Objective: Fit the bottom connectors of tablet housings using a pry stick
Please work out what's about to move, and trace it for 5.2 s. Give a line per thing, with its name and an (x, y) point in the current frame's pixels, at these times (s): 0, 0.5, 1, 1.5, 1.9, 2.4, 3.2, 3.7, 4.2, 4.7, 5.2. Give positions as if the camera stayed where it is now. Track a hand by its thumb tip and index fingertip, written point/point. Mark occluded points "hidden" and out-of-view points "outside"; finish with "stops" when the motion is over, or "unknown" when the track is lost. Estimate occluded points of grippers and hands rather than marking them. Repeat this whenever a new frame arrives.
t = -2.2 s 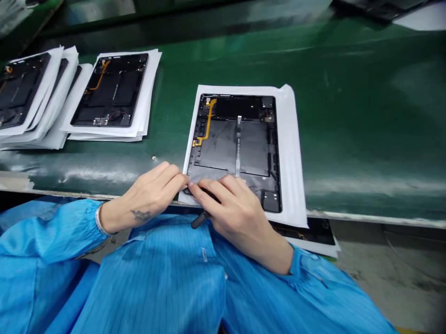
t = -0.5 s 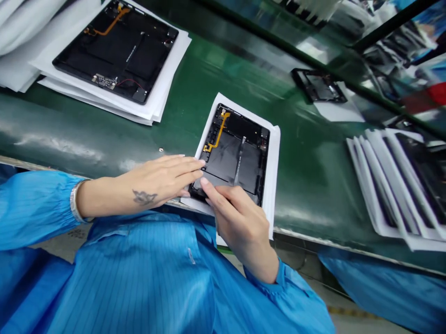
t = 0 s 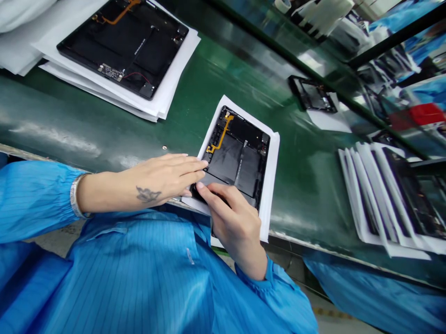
black pry stick: hidden hidden hidden hidden (219, 240) (251, 265) (244, 215) (267, 231) (252, 246) (305, 250) (378, 85)
black tablet housing on white sheet: (235, 160) (235, 160) (235, 160) (235, 160) (235, 160) (235, 160) (235, 160) (235, 160) (235, 160) (240, 164) (128, 0)
left hand: (190, 190)/(205, 176) (188, 191)/(203, 177) (188, 191)/(203, 176) (173, 183)/(193, 171) (177, 190)/(197, 188) (182, 192)/(199, 187) (191, 198)/(201, 190) (197, 196)/(198, 190) (198, 198)/(207, 194) (235, 137)/(230, 138) outside
right hand: (212, 197)/(197, 185) (206, 199)/(197, 193) (201, 197)/(199, 196) unknown

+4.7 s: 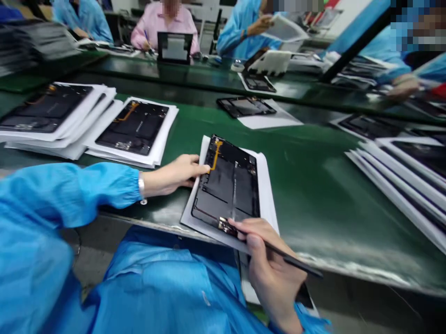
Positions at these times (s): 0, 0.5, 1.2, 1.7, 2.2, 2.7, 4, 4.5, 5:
black pry stick: (280, 252) (283, 118) hidden hidden (228, 168) (232, 257) (202, 235) (208, 236) (206, 243)
black tablet housing on white sheet: (227, 187) (130, 113) (133, 123) stops
black tablet housing on white sheet: (246, 107) (246, 107) (255, 103) (243, 106) (225, 142) (225, 190) stops
left hand: (209, 167)/(210, 169) (123, 87)/(117, 104) unknown
right hand: (246, 229)/(233, 226) (267, 115)/(251, 119) (234, 113)/(239, 106) (220, 118)/(224, 114) (233, 163)/(233, 164) (238, 235)/(237, 246) (204, 214)/(196, 220) (200, 213)/(197, 220) (203, 220)/(195, 213)

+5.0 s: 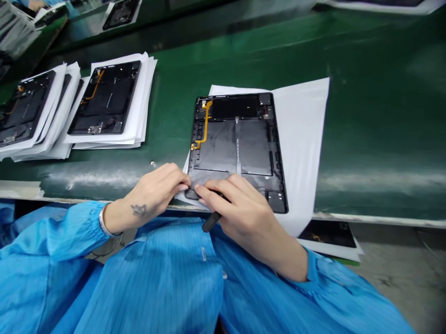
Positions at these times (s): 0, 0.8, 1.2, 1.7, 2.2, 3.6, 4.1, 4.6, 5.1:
black pry stick: (212, 221) (202, 223) (217, 194) (219, 193) hidden (249, 206) (230, 242) (275, 254) (233, 201)
left hand: (185, 184)/(188, 187) (173, 197)/(188, 188) (178, 198)/(188, 190) (187, 195)/(199, 169) (188, 196)/(198, 171) (175, 195)/(185, 169) (176, 200)/(191, 189) (184, 200)/(199, 189) (192, 199)/(200, 190)
right hand: (206, 196)/(196, 189) (200, 201)/(192, 191) (211, 202)/(204, 163) (210, 193)/(196, 190) (209, 195)/(194, 189) (231, 188)/(215, 161) (210, 223)/(200, 210) (235, 214)/(218, 205) (205, 195)/(198, 200)

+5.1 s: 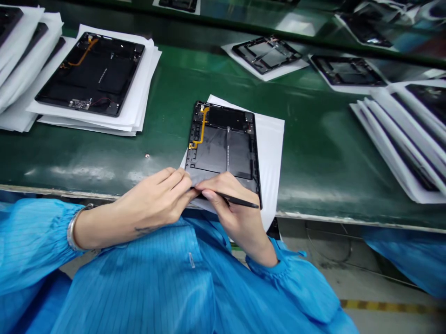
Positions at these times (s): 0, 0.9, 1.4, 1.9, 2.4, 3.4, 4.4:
black pry stick: (229, 198) (253, 207) (242, 235) (287, 220) outside hidden (225, 210)
black tablet housing on white sheet: (223, 152) (223, 152) (223, 152) (231, 149) (187, 107) (88, 68) (88, 68)
black tablet housing on white sheet: (266, 54) (266, 54) (266, 54) (266, 54) (266, 54) hidden (219, 145)
left hand: (187, 194)/(194, 186) (189, 194)/(199, 186) (188, 189)/(202, 182) (221, 126)/(213, 125) (177, 67)/(168, 60) (58, 4)/outside (170, 140)/(191, 130)
right hand: (203, 190)/(196, 195) (227, 198)/(220, 201) (220, 213)/(209, 209) (251, 201)/(237, 197) outside/(271, 9) unknown

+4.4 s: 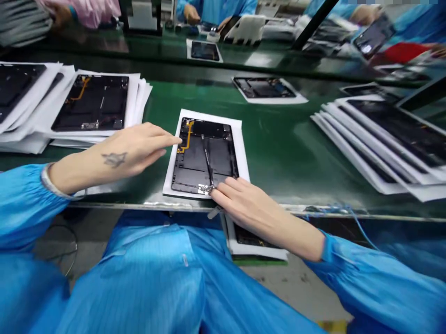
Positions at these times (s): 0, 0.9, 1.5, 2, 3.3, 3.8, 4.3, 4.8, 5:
black pry stick: (215, 212) (193, 206) (194, 205) (189, 220) (204, 194) (214, 194) (228, 193) (247, 193) (227, 235)
left hand: (162, 152)/(178, 144) (186, 182)/(181, 184) (182, 186)/(182, 188) (171, 191)/(174, 191) (173, 196)/(180, 180) (173, 195)/(181, 182) (172, 197)/(181, 182) (162, 192)/(174, 177) (164, 197)/(180, 191)
right hand: (222, 195)/(219, 203) (190, 192)/(187, 193) (188, 189)/(184, 197) (192, 198)/(180, 193) (200, 192)/(183, 185) (188, 196)/(180, 192) (184, 199)/(185, 201) (223, 186)/(208, 170) (201, 224)/(191, 205)

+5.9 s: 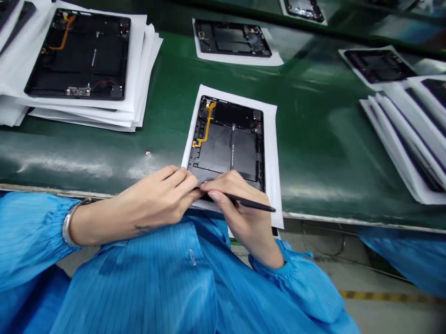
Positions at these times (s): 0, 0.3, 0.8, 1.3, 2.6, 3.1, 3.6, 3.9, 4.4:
black pry stick: (240, 199) (235, 203) (269, 219) (258, 241) hidden hidden (229, 190) (236, 220) (239, 232)
black tablet housing on white sheet: (232, 39) (232, 39) (232, 39) (232, 39) (209, 8) (207, 7) (218, 125) (231, 153) (243, 155)
left hand: (187, 196)/(194, 186) (186, 196)/(190, 187) (188, 194)/(201, 186) (190, 196)/(205, 190) outside (21, 42)/outside (146, 122)/(186, 108) (188, 178)/(188, 177) (200, 187)/(190, 190)
right hand: (209, 189)/(201, 192) (204, 193)/(198, 198) (233, 203)/(226, 204) (226, 213)/(218, 212) outside outside (235, 166)/(238, 174) (241, 199)/(242, 207) (228, 206)/(217, 204)

